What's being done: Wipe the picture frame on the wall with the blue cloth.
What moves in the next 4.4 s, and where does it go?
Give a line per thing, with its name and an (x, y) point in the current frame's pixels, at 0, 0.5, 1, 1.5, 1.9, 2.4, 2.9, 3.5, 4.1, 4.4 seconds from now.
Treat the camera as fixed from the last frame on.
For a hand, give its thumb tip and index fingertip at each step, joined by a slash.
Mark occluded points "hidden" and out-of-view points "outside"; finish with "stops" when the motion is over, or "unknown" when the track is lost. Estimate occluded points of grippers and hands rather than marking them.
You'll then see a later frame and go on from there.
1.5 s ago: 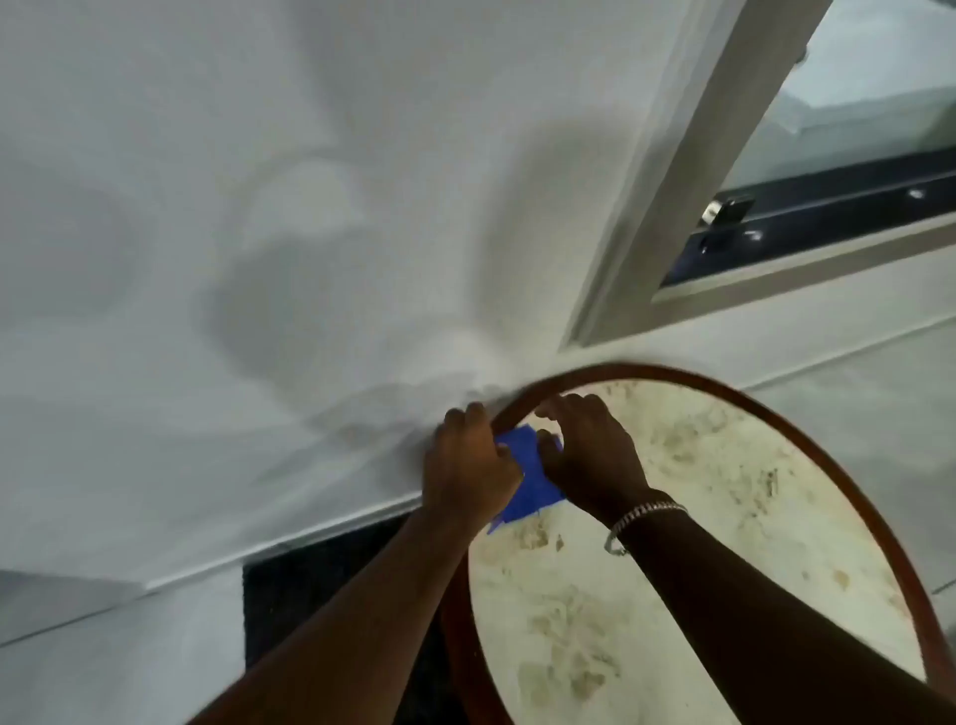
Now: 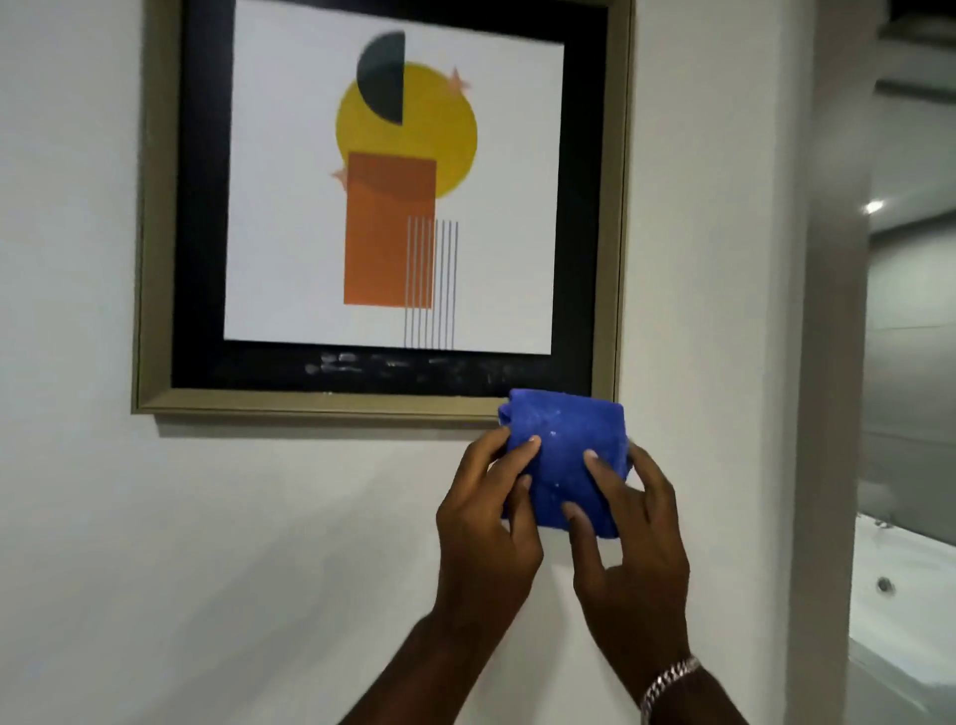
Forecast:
blue cloth: (565, 460) (563, 395) (541, 401) (529, 401) (506, 399) (523, 403) (504, 409) (453, 403) (379, 402) (359, 401)
left hand: (524, 476)/(520, 432) (503, 389)/(516, 378) (458, 273)/(465, 202) (454, 285)/(455, 201) (455, 282)/(453, 194) (454, 283)/(454, 197) (391, 293)/(399, 209) (367, 295)/(380, 202) (344, 277)/(343, 182) (344, 274)/(335, 177)
right hand: (569, 503)/(596, 445) (535, 436)/(534, 373) (503, 413)/(521, 383) (491, 393)/(513, 376) (466, 407)/(495, 368) (484, 409)/(511, 373) (462, 420)/(493, 383) (414, 413)/(446, 374) (343, 408)/(380, 374) (329, 403)/(368, 370)

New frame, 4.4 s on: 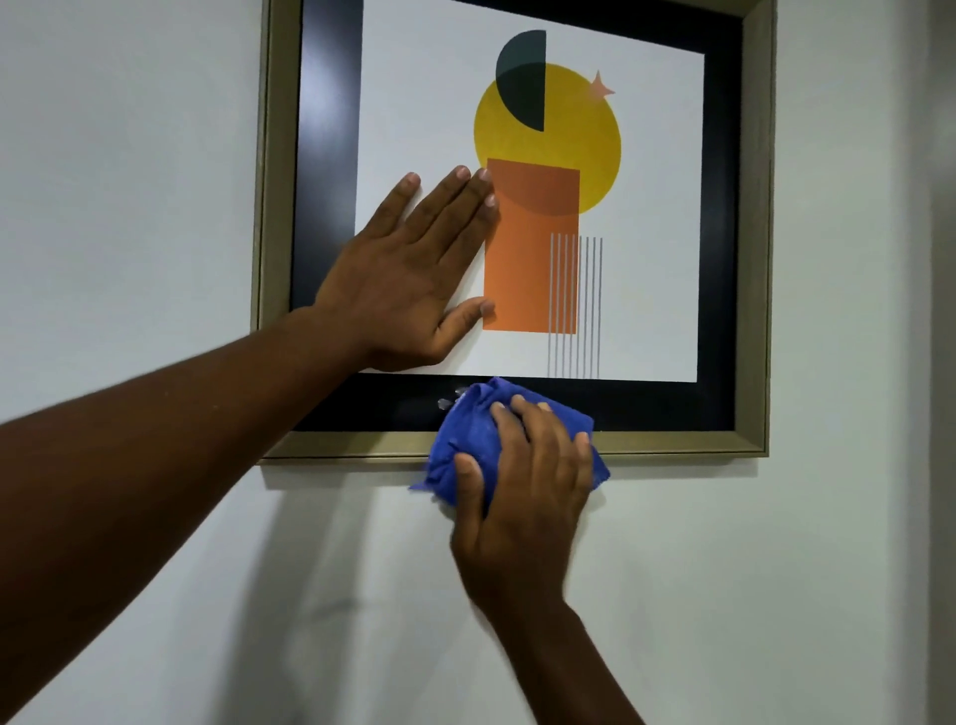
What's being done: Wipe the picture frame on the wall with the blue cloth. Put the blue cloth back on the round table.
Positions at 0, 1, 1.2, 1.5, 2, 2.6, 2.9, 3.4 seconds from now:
blue cloth: (511, 442) (498, 434) (460, 447) (442, 448) (549, 458) (602, 458) (679, 503) outside
left hand: (487, 295)/(483, 186) (492, 295)/(473, 180) (493, 301)/(473, 180) (494, 302)/(471, 180) (490, 299)/(470, 184) (591, 489)/(560, 420) (654, 537)/(628, 474) outside
right hand: (481, 446)/(512, 405) (462, 423)/(490, 397) (445, 440)/(464, 411) (408, 431)/(425, 415) (523, 460)/(540, 422) (611, 488)/(621, 403) (694, 519)/(742, 439) outside

